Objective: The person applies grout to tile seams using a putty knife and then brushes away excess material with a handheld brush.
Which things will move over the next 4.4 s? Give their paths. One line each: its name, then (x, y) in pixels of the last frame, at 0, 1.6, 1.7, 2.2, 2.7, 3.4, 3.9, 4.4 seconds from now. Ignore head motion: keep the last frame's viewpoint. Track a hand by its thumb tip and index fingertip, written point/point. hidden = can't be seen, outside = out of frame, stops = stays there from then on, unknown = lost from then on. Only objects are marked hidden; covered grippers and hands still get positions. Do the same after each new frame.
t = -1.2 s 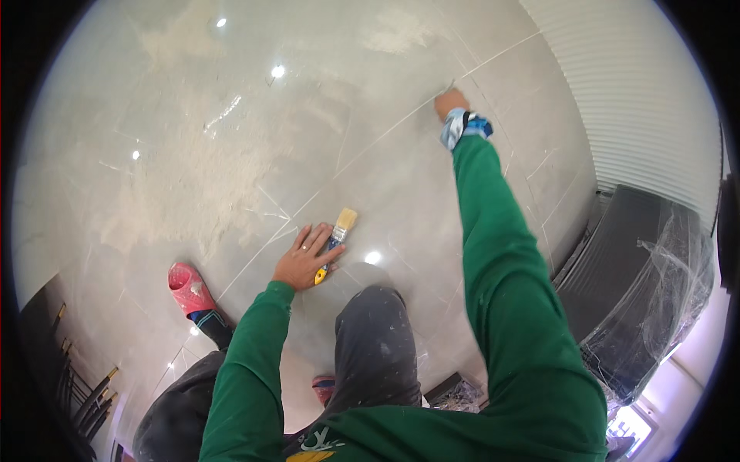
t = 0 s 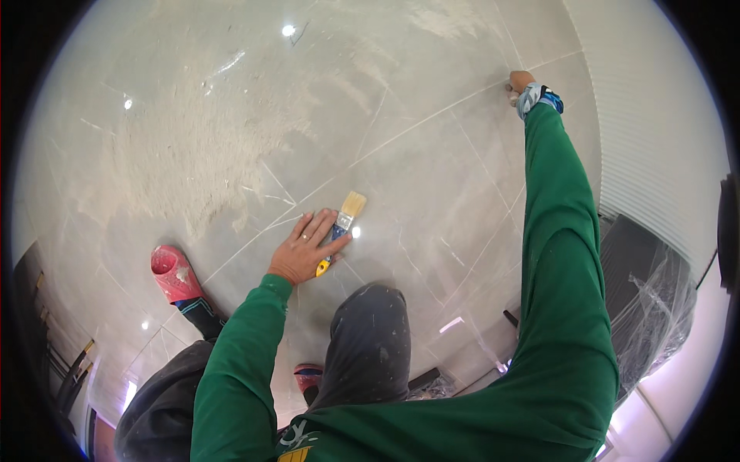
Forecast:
metal putty knife: (511, 92) (484, 97) (480, 98) (377, 141) (464, 113) (376, 145) (315, 192) (310, 202)
left hand: (335, 255)/(346, 234) (334, 251)/(344, 232) (335, 251)/(345, 232) (335, 248)/(344, 228) (335, 248)/(344, 228) (336, 248)/(343, 228) (322, 249)/(322, 231) (334, 246)/(340, 230)
right hand: (509, 88)/(508, 87) (485, 95)/(487, 92) (481, 96)/(483, 93) (376, 127)/(378, 129) (455, 95)/(450, 98) (380, 124)/(402, 127) (308, 187)/(331, 178) (316, 209)/(323, 188)

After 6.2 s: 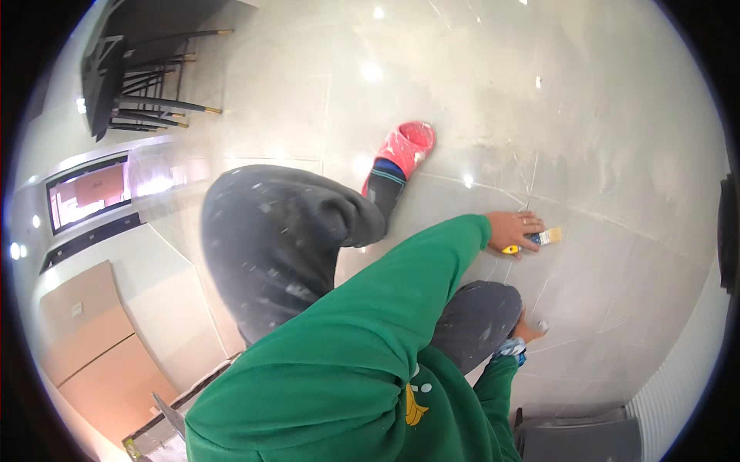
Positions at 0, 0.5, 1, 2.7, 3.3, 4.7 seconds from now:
paintbrush with blue and yellow handle: (535, 240) (618, 164) (249, 107) (314, 193) stops
metal putty knife: (541, 327) (522, 333) (525, 329) (389, 158) (346, 156) (444, 171)
left hand: (523, 257)/(540, 249) (606, 168)/(598, 153) (269, 120)/(251, 116) (340, 194)/(324, 196) (337, 196)/(322, 198) (331, 198)/(320, 203)
right hand: (523, 307)/(542, 324) (511, 301)/(514, 313) (512, 297)/(515, 303) (391, 168)/(392, 159) (351, 162)/(354, 160) (444, 179)/(449, 173)

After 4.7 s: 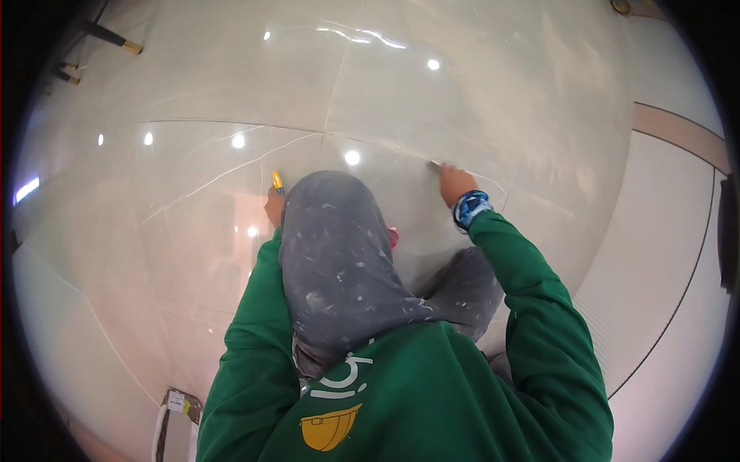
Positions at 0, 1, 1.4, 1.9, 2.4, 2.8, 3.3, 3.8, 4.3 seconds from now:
paintbrush with blue and yellow handle: (279, 185) (251, 179) (248, 184) (245, 186) (243, 183) (245, 183) (242, 185) (250, 181) (280, 123)
metal putty knife: (439, 167) (415, 169) (476, 181) (465, 176) (518, 223) (469, 177) (501, 194) (507, 267) (502, 278)
left hand: (297, 189)/(274, 194) (273, 197)/(255, 202) (269, 201)/(253, 207) (266, 200)/(253, 207) (268, 202)/(255, 209) (274, 195)/(261, 203) (275, 194)/(264, 203) (266, 182)/(257, 191) (288, 112)/(267, 124)
right hand: (441, 176)/(442, 169) (431, 180)/(430, 171) (488, 190)/(483, 182) (483, 188)/(479, 179) (518, 231)/(520, 220) (486, 193)/(483, 183) (514, 208)/(511, 196) (503, 277)/(512, 265) (472, 300)/(474, 304)

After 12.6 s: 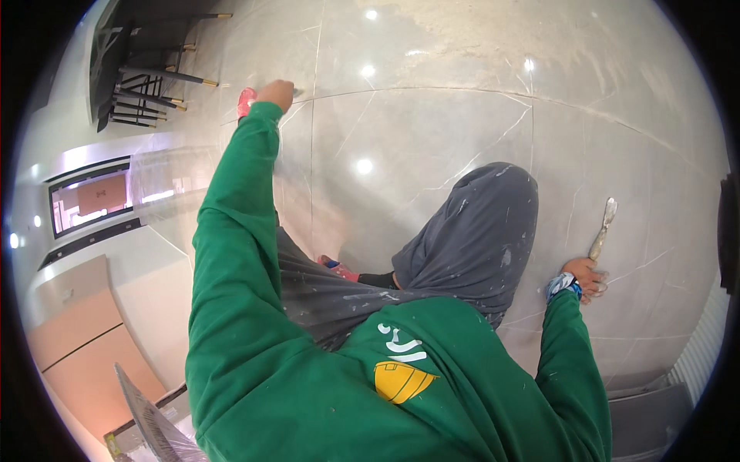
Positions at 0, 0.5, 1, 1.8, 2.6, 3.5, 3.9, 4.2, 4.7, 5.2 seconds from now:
paintbrush with blue and yellow handle: (294, 91) (301, 95) (331, 80) hidden (415, 63) (433, 71) (418, 92) (434, 104) (415, 111) (397, 119)
left hand: (282, 97)/(289, 91) (290, 97)/(303, 94) (332, 81)/(330, 80) (383, 86)/(383, 83) (386, 62)/(399, 59) (405, 69)/(416, 66) (403, 74)/(411, 75) (418, 78)/(429, 80) (385, 83)/(382, 82) (382, 98)/(395, 100)

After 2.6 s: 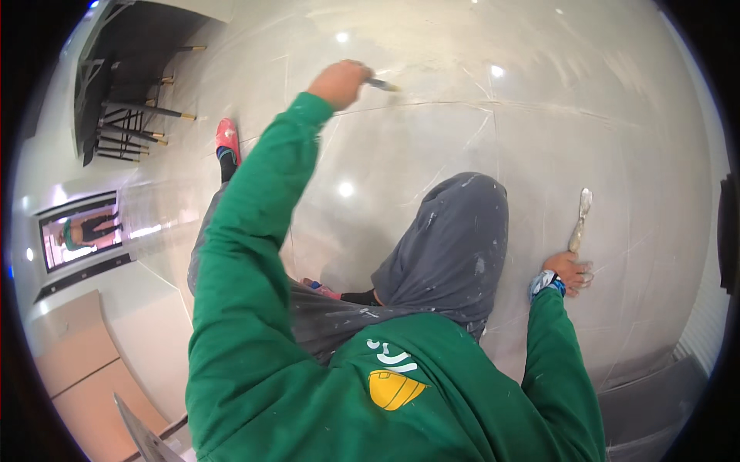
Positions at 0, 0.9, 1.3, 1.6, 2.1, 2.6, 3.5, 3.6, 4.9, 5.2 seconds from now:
paintbrush with blue and yellow handle: (377, 83) (395, 89) (382, 111) (397, 121) (380, 131) (363, 140) (417, 102) (419, 119) (472, 129) (465, 68)
left hand: (349, 85)/(361, 81) (367, 90)/(378, 86) (366, 96)/(374, 96) (380, 98)/(392, 99) (350, 106)/(348, 105) (347, 121)/(360, 121) (400, 89)/(410, 91) (401, 95)/(412, 97) (448, 101)/(461, 103) (447, 66)/(457, 65)

